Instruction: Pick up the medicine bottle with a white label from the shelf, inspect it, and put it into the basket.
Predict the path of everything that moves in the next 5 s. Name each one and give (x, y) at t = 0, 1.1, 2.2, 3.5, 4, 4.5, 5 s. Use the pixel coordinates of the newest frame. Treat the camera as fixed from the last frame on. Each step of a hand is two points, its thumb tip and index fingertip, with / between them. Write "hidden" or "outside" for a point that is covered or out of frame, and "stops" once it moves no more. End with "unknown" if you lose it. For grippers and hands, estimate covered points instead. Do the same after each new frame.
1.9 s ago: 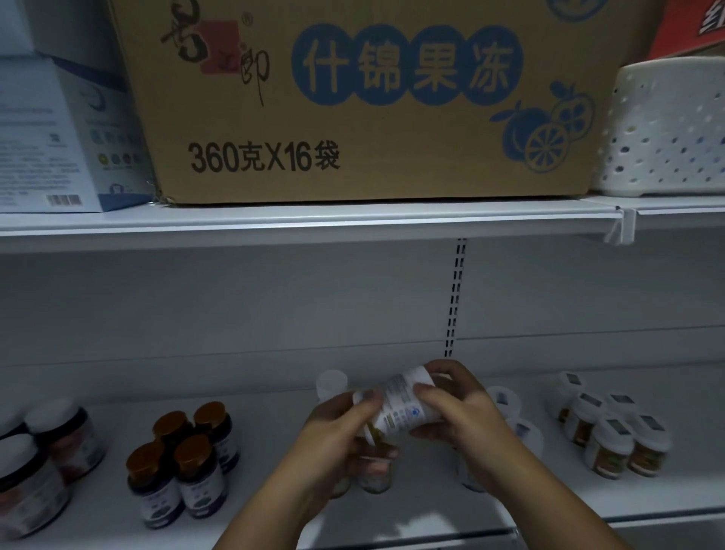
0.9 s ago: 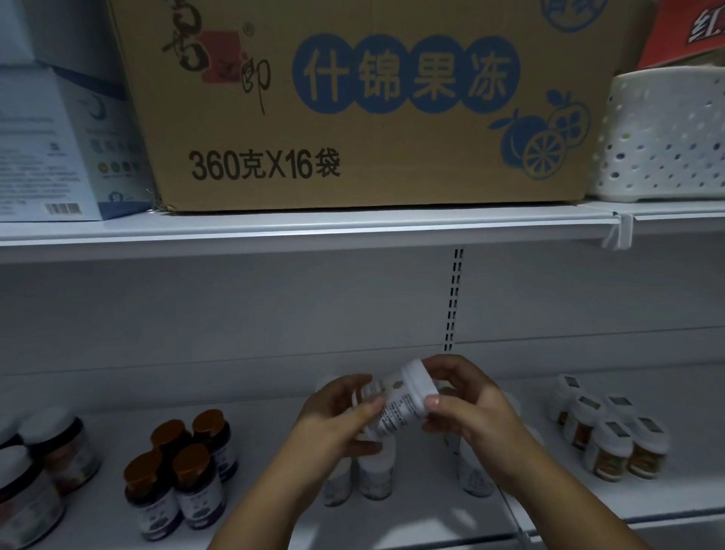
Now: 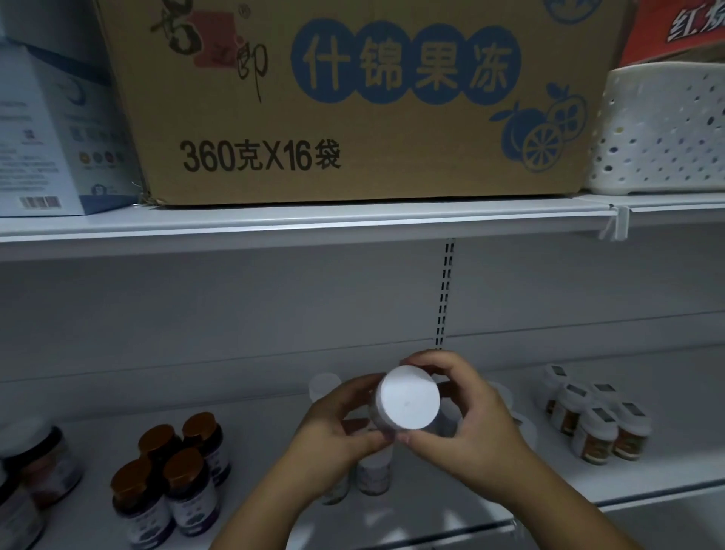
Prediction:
white medicine bottle with gold-trimmed label: (404, 400) (669, 458) hidden hidden hidden hidden hidden
left hand: (396, 438)/(391, 380) (658, 503)/(639, 448) unknown
right hand: (402, 433)/(405, 363) (720, 454)/(700, 419) unknown

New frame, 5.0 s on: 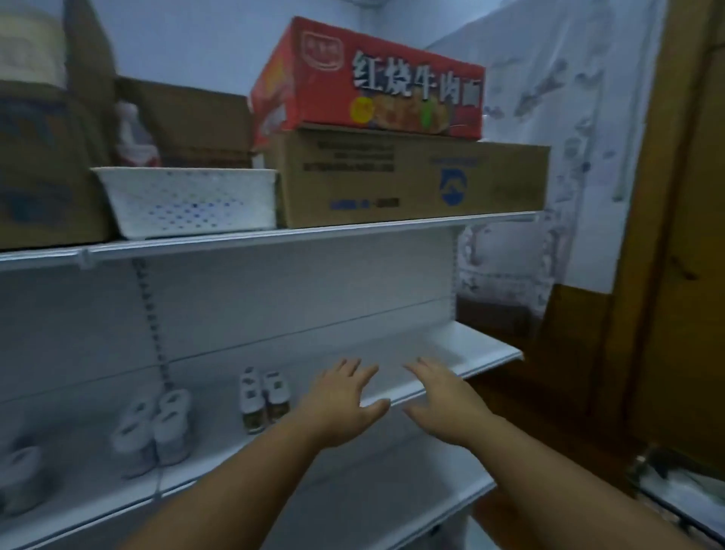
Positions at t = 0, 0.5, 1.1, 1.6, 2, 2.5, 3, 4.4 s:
white medicine bottle with gold-trimmed label: (7, 434) (7, 434) (7, 434) (7, 434) (5, 429) outside (7, 375) outside
left hand: (388, 394)/(376, 355) (166, 385)/(155, 365) (14, 412)/(9, 390) outside outside outside outside outside
right hand: (398, 397)/(402, 354) (208, 383)/(209, 352) (65, 400)/(78, 371) outside/(18, 398) outside/(16, 417) outside (34, 343)/(33, 363) outside

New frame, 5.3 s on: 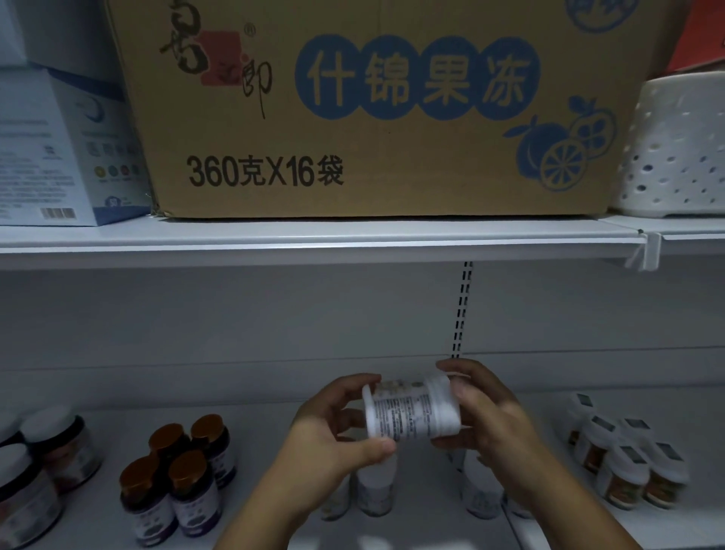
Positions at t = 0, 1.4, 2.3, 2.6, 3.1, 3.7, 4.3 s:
white medicine bottle with gold-trimmed label: (411, 408) (412, 413) (401, 415) (431, 406) (563, 423) hidden hidden
left hand: (392, 452)/(385, 386) (403, 446)/(389, 378) (378, 425)/(383, 376) (429, 459)/(412, 405) (526, 398)/(577, 451) unknown
right hand: (439, 391)/(429, 373) (443, 448)/(435, 386) (431, 454)/(434, 406) (441, 416)/(437, 365) (616, 423)/(613, 411) unknown

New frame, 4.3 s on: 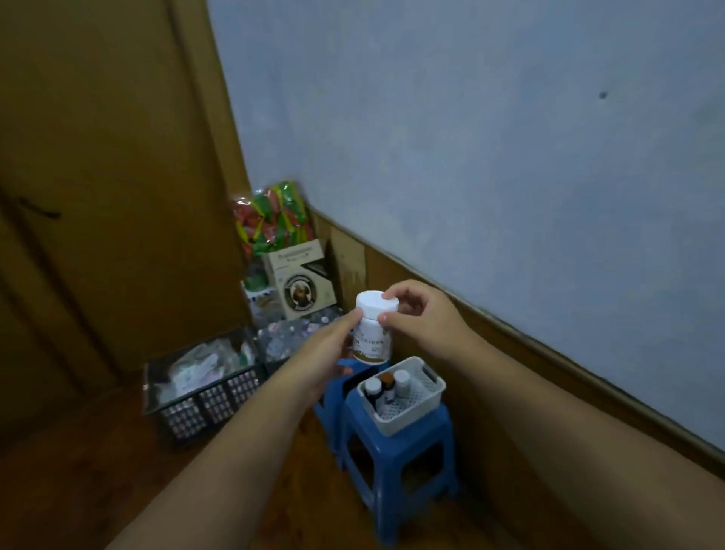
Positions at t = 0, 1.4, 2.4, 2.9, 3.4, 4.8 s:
white medicine bottle with gold-trimmed label: (374, 327) (382, 397) hidden hidden hidden hidden
left hand: (360, 306)/(373, 318) (380, 385)/(377, 385) (295, 284)/(270, 267) unknown
right hand: (380, 320)/(381, 303) (386, 405)/(384, 400) (289, 302)/(273, 274) unknown

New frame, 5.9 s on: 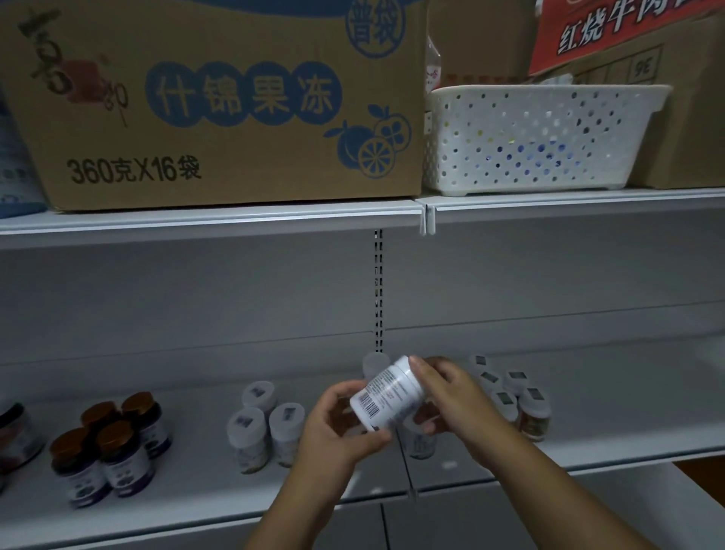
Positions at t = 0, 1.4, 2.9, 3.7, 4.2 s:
white medicine bottle with gray-trimmed label: (387, 395) (395, 402) (405, 400) (385, 405) (382, 421)
left hand: (391, 445)/(374, 393) (392, 442)/(376, 387) (427, 451)/(395, 392) (392, 429)/(381, 403) (392, 448)/(374, 428)
right hand: (408, 357)/(402, 370) (413, 383)/(409, 382) (425, 367)/(408, 375) (379, 388)/(392, 383) (424, 407)/(419, 397)

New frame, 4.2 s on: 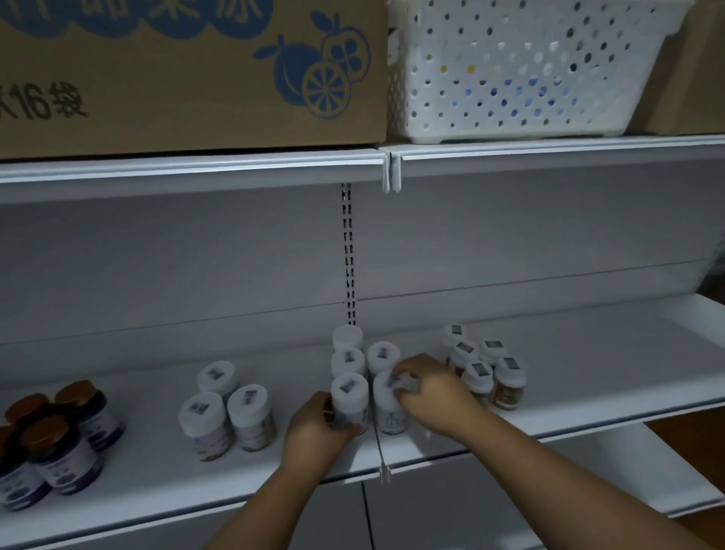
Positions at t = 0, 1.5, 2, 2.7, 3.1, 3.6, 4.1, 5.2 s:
white medicine bottle with gray-trimmed label: (391, 403) (370, 409) (373, 404) (375, 389) (379, 393) (376, 385) (379, 394) (400, 387)
left hand: (363, 427)/(344, 407) (355, 411)/(363, 399) (361, 443)/(354, 388) (361, 439)/(351, 375) (370, 434)/(354, 380) (364, 413)/(357, 373) (382, 431)/(363, 377) (339, 352)/(338, 338)
right hand: (396, 384)/(391, 373) (385, 362)/(384, 378) (392, 364)/(383, 385) (400, 359)/(389, 371) (398, 364)/(390, 357) (396, 386)/(395, 359) (375, 428)/(382, 367) (392, 386)/(402, 366)

